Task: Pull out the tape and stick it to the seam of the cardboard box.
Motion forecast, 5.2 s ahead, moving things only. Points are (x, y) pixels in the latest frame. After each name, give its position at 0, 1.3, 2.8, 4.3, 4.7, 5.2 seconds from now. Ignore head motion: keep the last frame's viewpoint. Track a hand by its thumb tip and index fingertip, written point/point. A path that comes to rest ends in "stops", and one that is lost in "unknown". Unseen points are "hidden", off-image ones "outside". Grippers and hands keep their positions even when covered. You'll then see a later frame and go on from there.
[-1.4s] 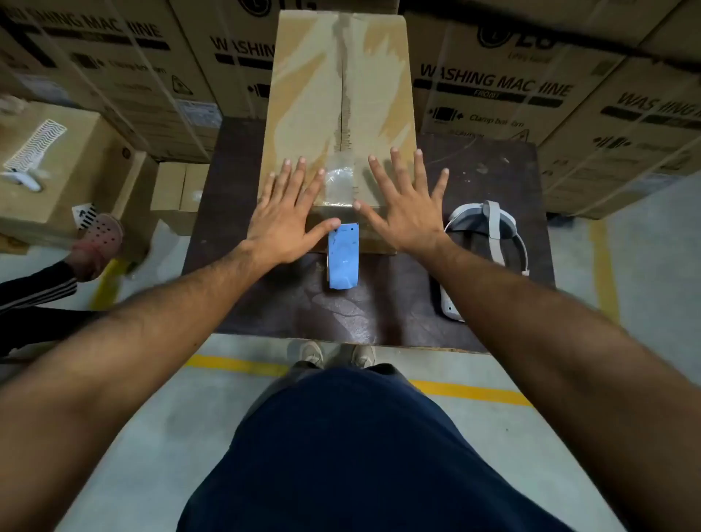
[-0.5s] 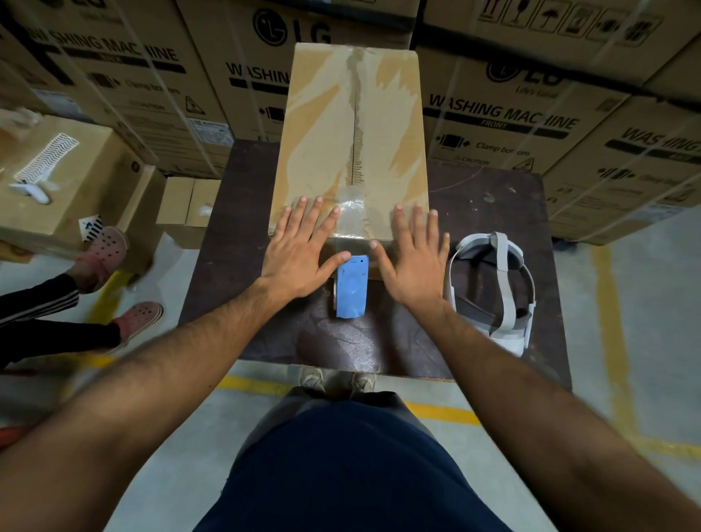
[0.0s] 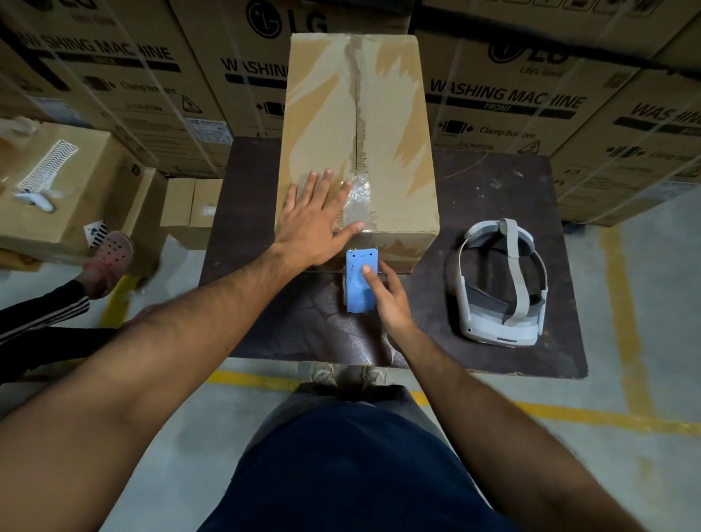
blue tape dispenser with clear tape roll: (360, 281) (360, 307) (366, 293) (365, 308) (366, 301) (381, 281)
right hand: (363, 272)/(376, 265) (360, 293)/(367, 286) (366, 267)/(368, 289) (369, 285)/(375, 281) (373, 280)/(382, 268) (391, 263)/(400, 249)

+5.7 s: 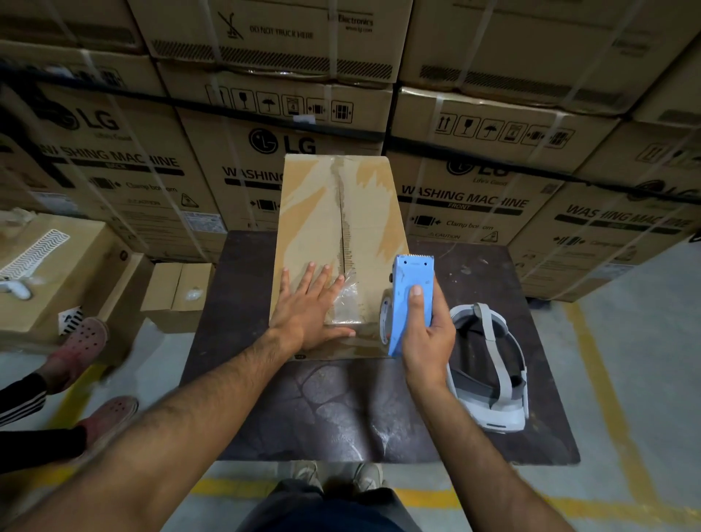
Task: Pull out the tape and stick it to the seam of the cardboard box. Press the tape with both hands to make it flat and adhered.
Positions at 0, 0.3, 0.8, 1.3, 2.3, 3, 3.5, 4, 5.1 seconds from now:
blue tape dispenser with clear tape roll: (407, 305) (405, 264) (382, 233) (376, 229) (389, 230) (392, 242) (384, 239) (367, 251) (352, 273)
left hand: (355, 328)/(338, 270) (354, 329)/(338, 271) (356, 328)/(340, 267) (359, 329)/(342, 276) (377, 220)/(384, 196) (391, 232)/(390, 221) (392, 229)/(390, 208) (368, 224)/(366, 220) (355, 237)/(352, 251)
right hand: (421, 290)/(423, 276) (415, 248)/(420, 237) (390, 216)/(399, 206) (382, 217)/(396, 204) (382, 235)/(414, 204) (400, 244)/(416, 219) (387, 216)/(407, 194) (372, 211)/(359, 206) (358, 230)/(356, 227)

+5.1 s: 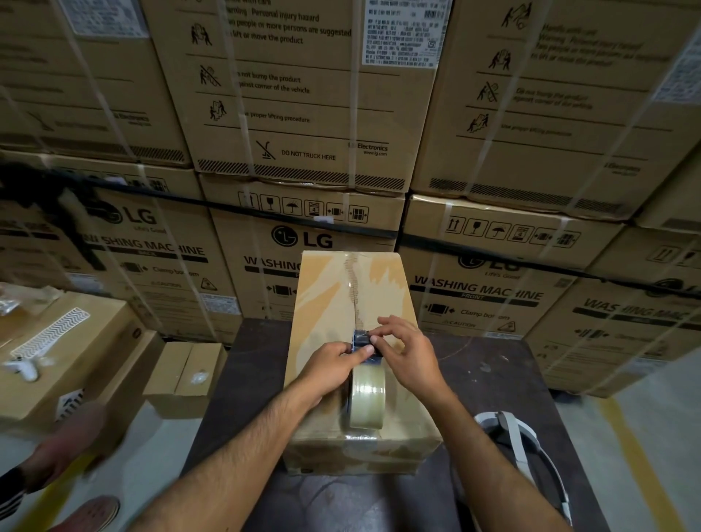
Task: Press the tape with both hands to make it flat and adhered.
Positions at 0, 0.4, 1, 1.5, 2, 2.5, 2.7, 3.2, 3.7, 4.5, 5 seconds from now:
blue tape dispenser with clear tape roll: (367, 384) (366, 383) (370, 382) (369, 379) (379, 376) (381, 372) (381, 372) (376, 353) (374, 353) (366, 355) (362, 347)
left hand: (370, 345)/(367, 358) (371, 343)/(368, 359) (371, 342)/(368, 349) (372, 357)/(346, 325) (374, 356)/(338, 331) (377, 381)/(341, 345) (373, 352)/(337, 340) (378, 356)/(327, 330) (378, 365)/(327, 319) (374, 356)/(323, 330) (353, 304)/(338, 286)
right hand: (374, 338)/(372, 335) (376, 340)/(376, 337) (374, 333)/(378, 333) (373, 334)/(376, 334) (376, 333)/(375, 333) (375, 329)/(376, 331) (377, 330)/(376, 331) (379, 309)/(377, 311) (372, 302)/(372, 304) (368, 307)/(370, 308) (367, 309)/(362, 305)

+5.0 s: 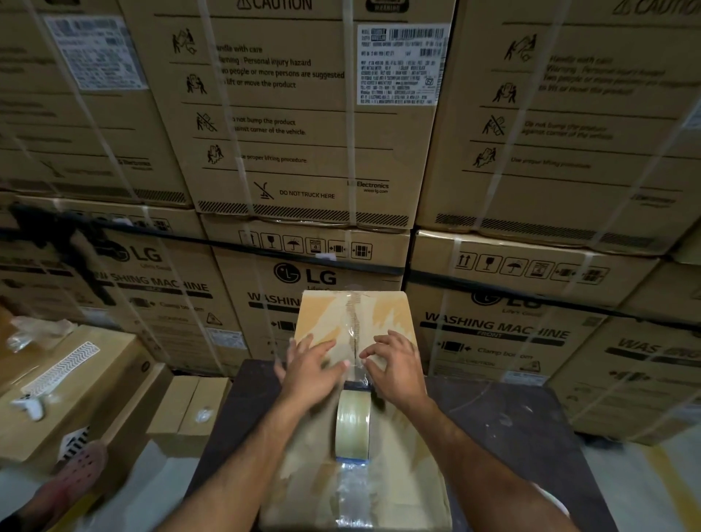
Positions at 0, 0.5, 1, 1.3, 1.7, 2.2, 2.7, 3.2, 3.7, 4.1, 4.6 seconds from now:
blue tape dispenser with clear tape roll: (353, 421) (353, 421) (353, 421) (353, 421) (353, 421) (353, 421) (353, 421) (353, 421) (350, 408) (361, 400) (473, 375)
left hand: (350, 358)/(335, 336) (355, 364)/(356, 360) (354, 362)/(357, 365) (363, 362)/(361, 366) (359, 362)/(359, 360) (353, 367)/(357, 369) (337, 363)/(349, 356) (322, 414)/(314, 379) (324, 452)/(316, 417) (330, 445)/(318, 411) (330, 439)/(318, 406)
right hand: (366, 361)/(361, 356) (367, 362)/(363, 356) (365, 372)/(360, 367) (366, 371)/(359, 363) (359, 367)/(359, 358) (364, 375)/(366, 375) (372, 371)/(367, 357) (306, 428)/(336, 371) (328, 442)/(338, 387) (345, 428)/(353, 376) (466, 396)/(471, 356)

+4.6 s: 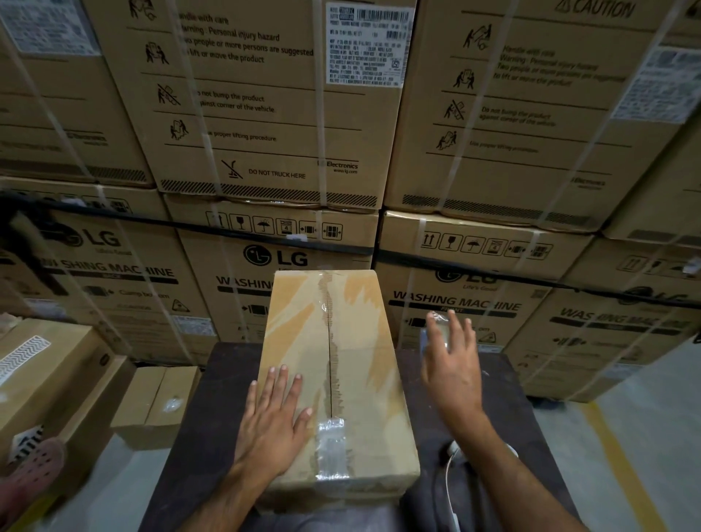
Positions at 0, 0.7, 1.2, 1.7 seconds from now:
blue tape dispenser with clear tape roll: (437, 338) (413, 397) (414, 401) (414, 422)
right hand: (431, 357)/(435, 321) (413, 433)/(411, 408) (415, 431)/(414, 409) (414, 461)/(411, 431)

